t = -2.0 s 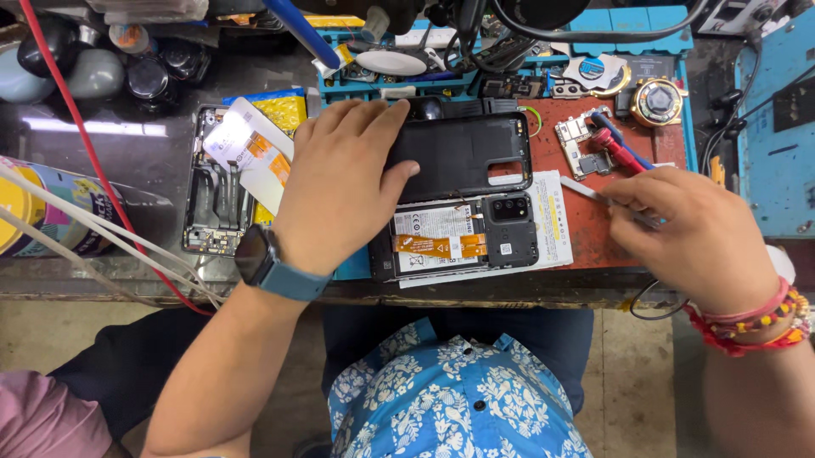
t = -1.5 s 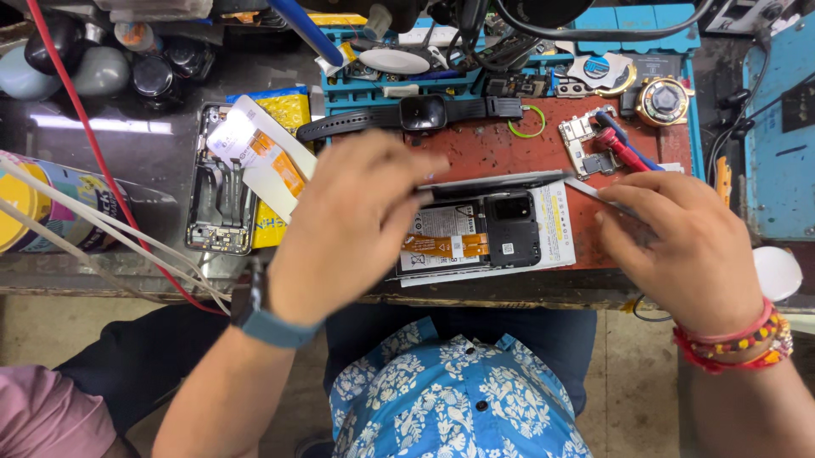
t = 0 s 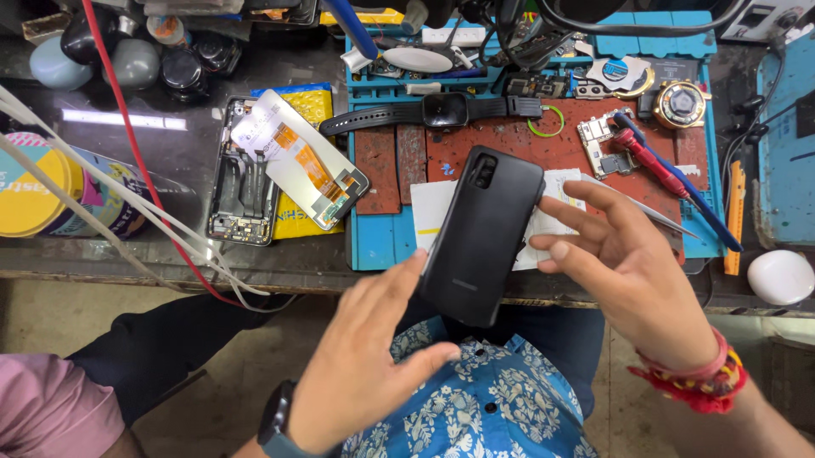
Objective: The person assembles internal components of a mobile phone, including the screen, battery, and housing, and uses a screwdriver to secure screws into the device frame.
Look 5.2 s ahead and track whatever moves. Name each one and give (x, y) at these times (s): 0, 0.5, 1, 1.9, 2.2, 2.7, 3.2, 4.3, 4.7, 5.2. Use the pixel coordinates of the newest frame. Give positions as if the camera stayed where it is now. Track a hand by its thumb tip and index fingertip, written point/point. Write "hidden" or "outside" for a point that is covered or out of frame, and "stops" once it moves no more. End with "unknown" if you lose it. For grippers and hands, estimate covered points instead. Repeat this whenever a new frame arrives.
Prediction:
black phone back cover: (481, 237) (484, 228) (507, 220) (507, 218) (515, 222) (534, 228) (528, 238) stops
phone body with exposed battery: (479, 240) (479, 233) (491, 243) (495, 245) (501, 249) (511, 251) stops
red screwdriver: (649, 163) (649, 163) (649, 163) (649, 163) (649, 163) (649, 163) (649, 163) (516, 124) (506, 129) (541, 189)
left hand: (452, 356)/(417, 251) (500, 405)/(500, 335) (515, 404)/(530, 346) (454, 252)/(442, 194) (457, 250)/(449, 194) (447, 260)/(436, 216) (456, 293)/(448, 258) (442, 267)/(441, 243) (448, 265)/(449, 244) (459, 239)/(446, 211)
right hand: (562, 249)/(568, 187) (464, 289)/(504, 176) (508, 273)/(528, 175) (509, 285)/(527, 176) (531, 281)/(547, 185) (537, 293)/(556, 201) (601, 259)/(629, 199) (516, 135)/(512, 123) (509, 140)/(505, 121) (551, 200)/(544, 176)

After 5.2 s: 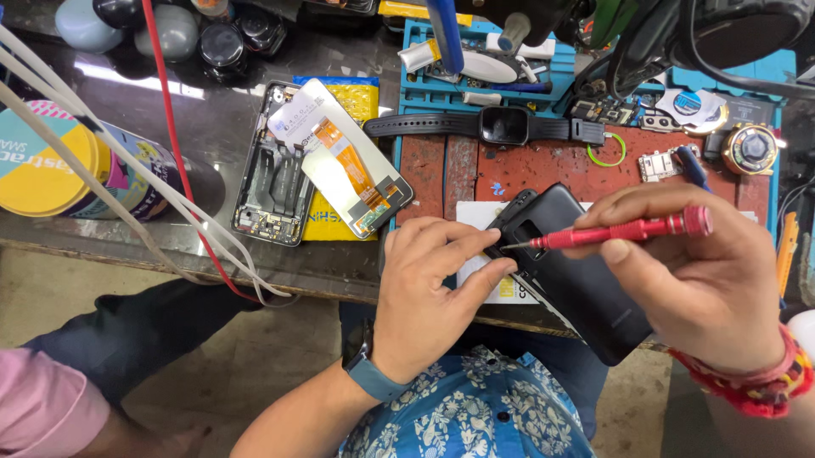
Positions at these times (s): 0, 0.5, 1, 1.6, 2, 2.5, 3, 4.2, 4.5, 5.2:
black phone back cover: (579, 275) (579, 275) (579, 275) (579, 275) (579, 275) (579, 275) (579, 275) (576, 301) (588, 302) (572, 286)
phone body with exposed battery: (553, 280) (553, 280) (553, 280) (553, 280) (553, 280) (553, 280) (553, 280) (571, 298) (591, 292) (595, 300)
red screwdriver: (609, 234) (597, 251) (594, 240) (557, 205) (547, 222) (504, 202) (531, 196) (667, 298) (673, 329) (598, 360)
left hand: (505, 271)/(494, 238) (497, 266)/(498, 253) (506, 277)/(485, 232) (511, 286)/(491, 239) (511, 285)/(489, 237) (511, 286)/(488, 237) (511, 284)/(487, 235) (550, 407)/(523, 310) (557, 348)/(511, 247) (530, 374)/(567, 245)
right hand: (616, 245)/(613, 219) (593, 264)/(593, 240) (590, 251)/(594, 223) (557, 220)/(552, 192) (544, 242)/(533, 215) (496, 226)/(477, 183) (527, 220)/(536, 186) (642, 297)/(619, 256) (639, 333)/(625, 289) (572, 371)/(565, 323)

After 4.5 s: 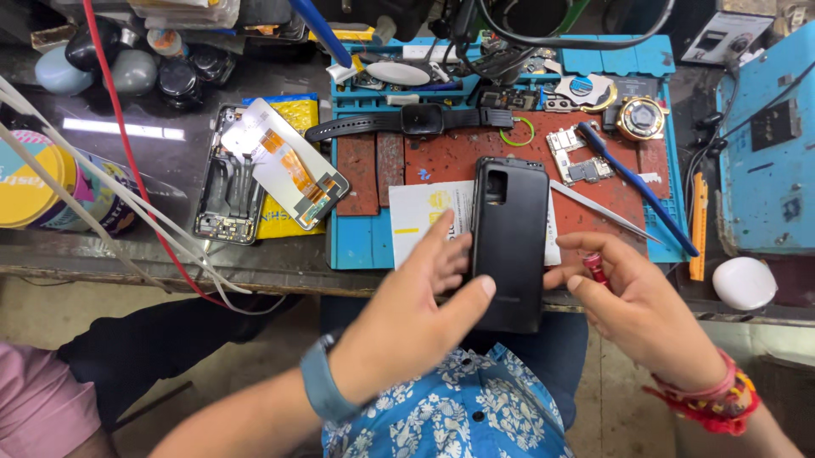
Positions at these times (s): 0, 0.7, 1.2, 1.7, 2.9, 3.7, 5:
black phone back cover: (508, 249) (487, 233) (460, 178) (452, 191) (464, 217) (423, 165) (426, 166)
phone body with exposed battery: (507, 239) (497, 238) (482, 226) (447, 230) stops
red screwdriver: (596, 270) (531, 307) (617, 240) (596, 256) (576, 125) (551, 201) (473, 220)
left hand: (483, 292)/(445, 215) (465, 320)/(481, 200) (420, 215)/(429, 193) (387, 237)/(393, 209) (388, 268)/(404, 235) (396, 232)/(400, 193) (411, 242)/(407, 223)
right hand: (573, 282)/(560, 246) (515, 323)/(505, 280) (580, 238)/(585, 203) (553, 260)/(574, 213) (601, 105)/(583, 122) (573, 188)/(557, 185) (473, 221)/(478, 209)

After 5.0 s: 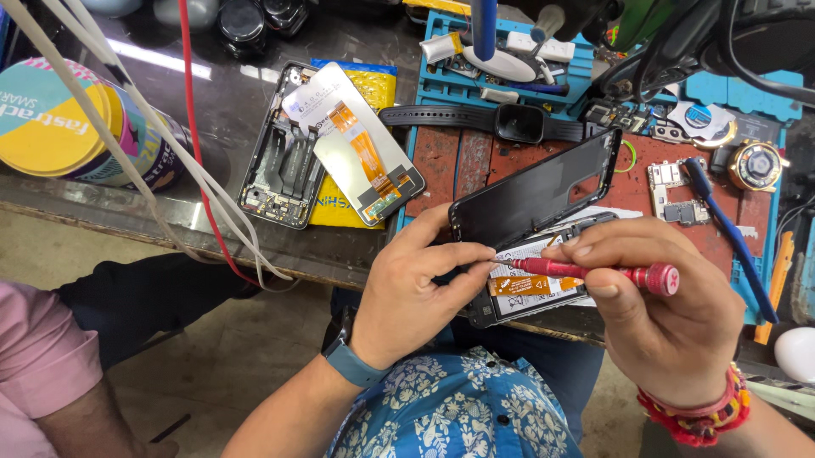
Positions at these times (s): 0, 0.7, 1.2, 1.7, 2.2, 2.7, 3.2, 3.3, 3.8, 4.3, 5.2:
black phone back cover: (536, 193) (534, 199) (538, 198) (542, 200) (543, 198) (543, 198) (571, 254) (567, 260) (550, 258) (547, 228) (557, 225)
red screwdriver: (586, 271) (703, 239) (675, 225) (670, 224) (657, 214) (641, 212) (747, 211) (680, 181) (604, 177) (684, 224) (591, 286)
left hand: (488, 270)/(489, 248) (482, 264)/(482, 231) (482, 264)/(482, 231) (479, 263)/(484, 234) (480, 260)/(485, 232) (479, 260)/(484, 235) (461, 286)/(460, 296) (456, 294)/(460, 299) (454, 294)/(452, 302) (479, 278)/(489, 260) (489, 285)/(494, 265)
right hand: (592, 276)/(591, 257) (723, 229)/(701, 229) (681, 221)/(677, 213) (644, 211)/(676, 184) (616, 232)/(632, 206) (615, 230)/(626, 199) (657, 222)/(675, 196) (635, 194)/(661, 166) (579, 186)/(607, 167) (660, 235)/(699, 229) (572, 300)/(612, 289)

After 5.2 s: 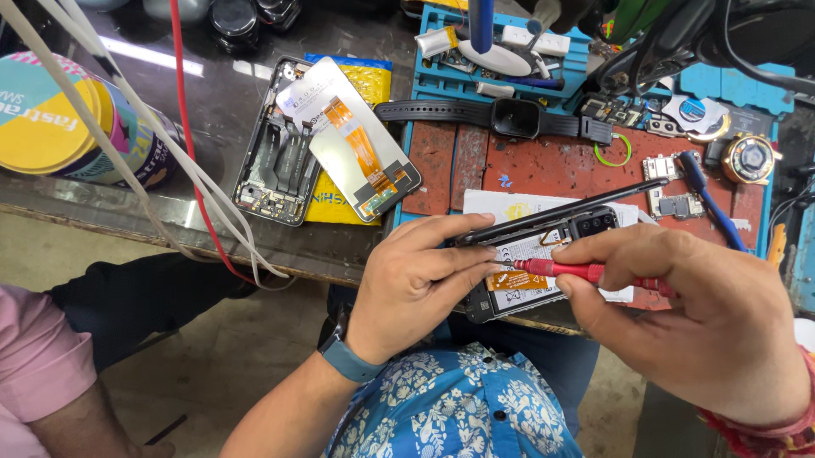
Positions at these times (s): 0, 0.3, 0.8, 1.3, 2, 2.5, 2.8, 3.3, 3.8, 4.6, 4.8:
black phone back cover: (554, 214) (557, 210) (556, 197) (554, 194) (557, 190) (553, 189) (556, 189) (556, 189) (557, 188) stops
red screwdriver: (588, 272) (573, 274) (697, 264) (681, 290) (671, 303) (652, 289) (626, 288) (660, 292) (783, 303) (626, 324) (618, 324)
left hand: (486, 274)/(491, 254) (488, 271)/(489, 252) (487, 264)/(486, 230) (488, 260)/(487, 224) (489, 259)/(489, 221) (488, 257)/(488, 219) (488, 257)/(488, 219) (489, 256)/(489, 218) (488, 256)/(487, 219) (489, 262)/(490, 221) (491, 262)/(491, 224)
right hand: (569, 287)/(608, 275) (559, 292)/(597, 288) (675, 272)/(713, 266) (670, 296)/(710, 303) (637, 310)/(663, 296) (641, 304)/(659, 271) (644, 313)/(639, 292) (637, 308)/(651, 275) (737, 290)/(743, 270) (624, 312)/(611, 272) (611, 313)/(600, 280)

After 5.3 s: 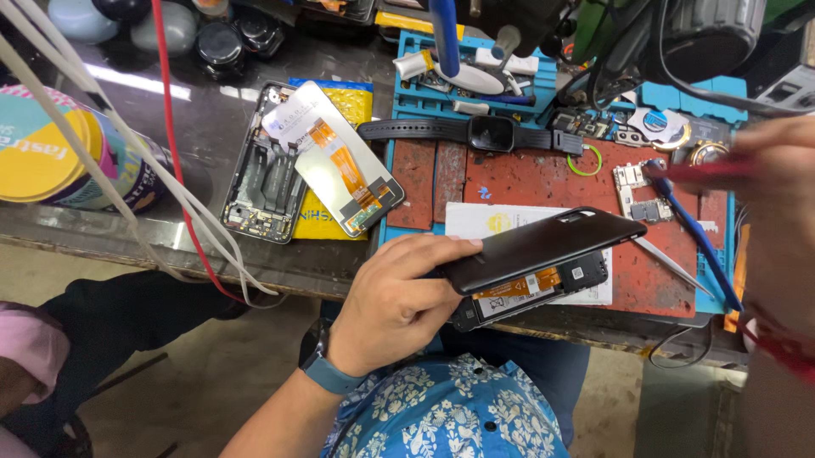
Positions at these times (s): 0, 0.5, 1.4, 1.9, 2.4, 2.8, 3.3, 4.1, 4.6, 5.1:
black phone back cover: (542, 249) (532, 251) (533, 228) (537, 233) (530, 219) (531, 214) (529, 214) (525, 234) (540, 248) (540, 243)
red screwdriver: (713, 170) (574, 166) (571, 283) (553, 285) (594, 292) (700, 266) (689, 274) (667, 265) (668, 274) (662, 275)
left hand: (458, 299)/(444, 304) (459, 302)/(448, 303) (477, 300)/(471, 268) (465, 294)/(472, 277) (473, 299)/(467, 257) (470, 296)/(467, 251) (468, 297)/(467, 250) (464, 299)/(468, 271) (468, 299)/(464, 283) (467, 296)/(467, 276)
right hand: (754, 154)/(739, 159) (572, 163)/(572, 152) (578, 287)/(576, 265) (550, 295)/(552, 269) (590, 299)/(596, 276) (694, 267)/(691, 252) (687, 272)/(687, 261) (638, 269)/(662, 252) (639, 278)/(659, 254) (648, 284)/(663, 269)

